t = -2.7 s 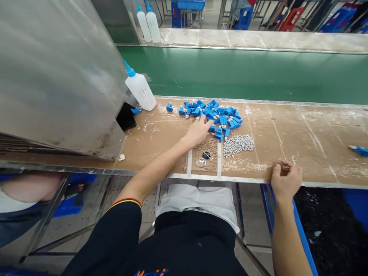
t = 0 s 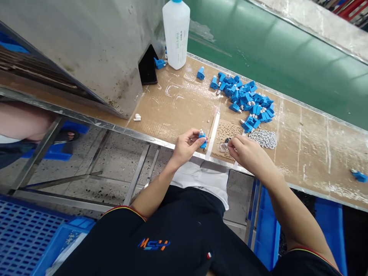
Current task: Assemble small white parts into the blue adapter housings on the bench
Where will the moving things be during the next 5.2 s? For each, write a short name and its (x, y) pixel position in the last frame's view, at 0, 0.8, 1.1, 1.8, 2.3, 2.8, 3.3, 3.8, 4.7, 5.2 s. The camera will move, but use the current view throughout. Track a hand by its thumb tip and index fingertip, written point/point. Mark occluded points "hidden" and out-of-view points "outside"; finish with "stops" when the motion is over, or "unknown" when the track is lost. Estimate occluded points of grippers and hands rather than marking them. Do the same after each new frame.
blue adapter housing: (202, 140) (215, 155) (217, 155) (215, 157) (234, 154) (357, 176) stops
blue adapter housing: hidden hidden hidden hidden hidden (255, 120) (232, 119) (219, 137) (216, 146) (214, 144)
small white part: (227, 146) (224, 154) (227, 155) hidden hidden hidden hidden hidden hidden hidden
small white part: hidden hidden hidden hidden hidden hidden hidden hidden (257, 152) (244, 151)
left hand: (207, 139)/(202, 138) (224, 159)/(220, 153) (229, 160)/(224, 155) (226, 166)/(229, 154) (262, 157)/(262, 146) (243, 127)/(245, 125) (220, 117)/(219, 117) (211, 132)/(202, 131) (211, 141)/(210, 135) (212, 142)/(211, 133)
right hand: (227, 145)/(228, 151) (224, 155)/(224, 159) (228, 156)/(228, 161) (222, 165)/(224, 159) (259, 160)/(258, 159) (321, 162)/(332, 160) (262, 148)/(259, 150) (263, 154)/(260, 155) (256, 154)/(257, 157) (244, 153)/(244, 157)

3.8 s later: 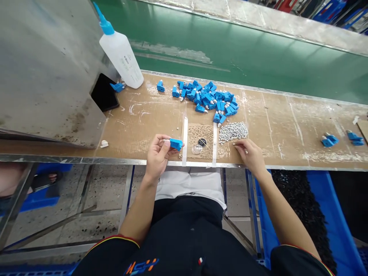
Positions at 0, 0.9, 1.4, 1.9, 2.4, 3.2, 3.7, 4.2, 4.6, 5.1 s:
blue adapter housing: (175, 144) (180, 153) (180, 151) (179, 153) (188, 157) (192, 161) (194, 158) (244, 141) (321, 147) (321, 147)
blue adapter housing: hidden hidden hidden hidden hidden hidden hidden hidden (221, 118) (183, 130)
small white part: hidden (231, 145) (218, 148) (198, 146) (190, 154) (189, 160) hidden hidden hidden hidden
left hand: (171, 141)/(168, 141) (175, 148)/(178, 142) (177, 150)/(179, 140) (174, 152)/(177, 140) (182, 160)/(184, 151) (188, 166)/(190, 160) (197, 166)/(197, 151) (224, 131)/(221, 127) (219, 119)/(218, 117) (187, 129)/(185, 126)
right hand: (237, 145)/(234, 147) (231, 147)/(233, 149) (218, 149)/(219, 153) (198, 146)/(201, 151) (192, 153)/(192, 157) (191, 160)/(189, 166) (192, 163)/(192, 160) (246, 142)/(246, 143) (282, 132)/(283, 139) (239, 139)/(239, 141)

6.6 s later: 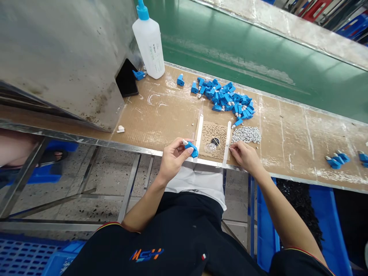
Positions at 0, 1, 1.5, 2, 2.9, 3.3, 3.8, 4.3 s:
blue adapter housing: (191, 150) (189, 150) (202, 157) (204, 158) (219, 149) (305, 155) (319, 158) (319, 158)
blue adapter housing: (238, 123) (238, 123) (238, 123) (238, 123) (238, 123) (240, 121) (226, 118) (191, 142)
small white part: (231, 146) (212, 144) (207, 154) hidden hidden hidden hidden hidden
left hand: (195, 148)/(193, 144) (192, 149)/(195, 144) (206, 158)/(210, 149) (208, 160)/(211, 148) (226, 152)/(225, 145) (236, 120)/(240, 124) (227, 119)/(229, 120) (196, 142)/(191, 139)
right hand: (231, 149)/(232, 152) (213, 146)/(215, 150) (208, 156)/(208, 159) (210, 157)/(210, 163) (219, 154)/(222, 155) (299, 155)/(303, 155) (255, 147)/(254, 148) (255, 149)/(256, 152)

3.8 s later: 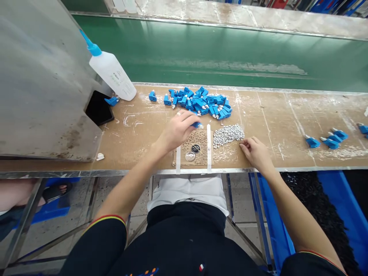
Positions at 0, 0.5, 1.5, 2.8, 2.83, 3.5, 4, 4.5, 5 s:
blue adapter housing: (196, 124) (164, 156) (164, 159) (165, 158) (165, 158) (174, 162) (185, 165) (185, 168) (188, 160)
small white part: hidden hidden (238, 147) (196, 154) (194, 154) (183, 159) (176, 167) hidden hidden
left hand: (197, 125)/(200, 125) (166, 156)/(166, 153) (166, 160)/(166, 157) (163, 160)/(163, 158) (163, 161)/(163, 158) (165, 168)/(167, 161) (180, 178)/(176, 168) (178, 177)/(179, 170) (182, 170)/(186, 159)
right hand: (239, 144)/(239, 146) (240, 147)/(241, 150) (238, 148)/(235, 150) (198, 154)/(200, 157) (196, 154)/(198, 158) (183, 159)/(184, 164) (179, 168)/(177, 173) (178, 173)/(176, 178) (182, 171)/(180, 171)

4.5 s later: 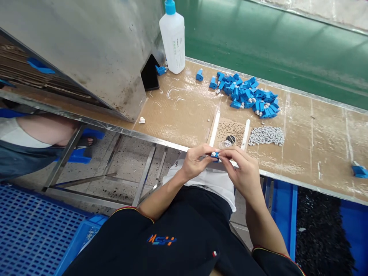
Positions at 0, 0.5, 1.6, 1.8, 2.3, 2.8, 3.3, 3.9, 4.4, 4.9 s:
blue adapter housing: (216, 155) (220, 148) (356, 164) stops
blue adapter housing: hidden hidden (231, 106) (220, 116) (200, 141) (199, 143) (203, 145) (199, 144) (196, 145) (214, 152)
small white part: hidden hidden hidden hidden hidden (275, 148) (248, 149) (235, 143) (225, 142) (220, 150)
left hand: (219, 160)/(219, 154) (230, 153)/(230, 145) (222, 109)/(227, 107) (218, 122)/(209, 117) (203, 142)/(185, 135) (203, 144)/(190, 138) (209, 147)/(204, 139) (204, 143)/(203, 138) (204, 146)/(203, 140) (221, 155)/(213, 148)
right hand: (221, 155)/(218, 159) (225, 155)/(226, 154) (278, 146)/(277, 147) (279, 147)/(277, 149) (277, 147)/(276, 149) (276, 150)/(278, 153) (249, 151)/(250, 155) (238, 143)/(236, 148) (228, 140)/(230, 147) (221, 151)/(220, 155)

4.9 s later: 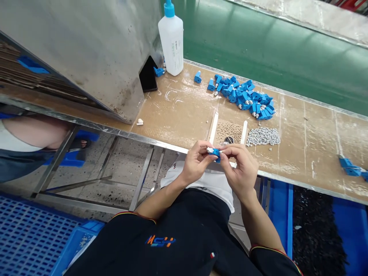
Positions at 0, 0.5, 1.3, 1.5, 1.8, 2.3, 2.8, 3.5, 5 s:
blue adapter housing: (215, 153) (218, 154) (222, 150) (226, 144) (260, 142) (352, 166) (352, 166) (352, 166) hidden
blue adapter housing: hidden hidden (213, 85) (213, 85) (213, 85) (213, 82) (211, 122) (208, 141) (205, 140)
small white part: hidden hidden hidden hidden hidden hidden hidden (271, 143) (245, 150)
left hand: (221, 157)/(212, 150) (224, 158)/(217, 151) (226, 154)/(225, 144) (229, 148)/(229, 143) (238, 127)/(238, 121) (216, 90)/(216, 87) (211, 120)/(201, 118) (209, 138)/(202, 138) (209, 138)/(203, 137)
right hand: (222, 153)/(220, 157) (223, 154)/(221, 158) (220, 154)/(220, 153) (223, 149)/(222, 151) (256, 146)/(257, 144) (299, 152)/(295, 152) (269, 148)/(269, 152) (269, 146)/(271, 150) (246, 151)/(245, 154)

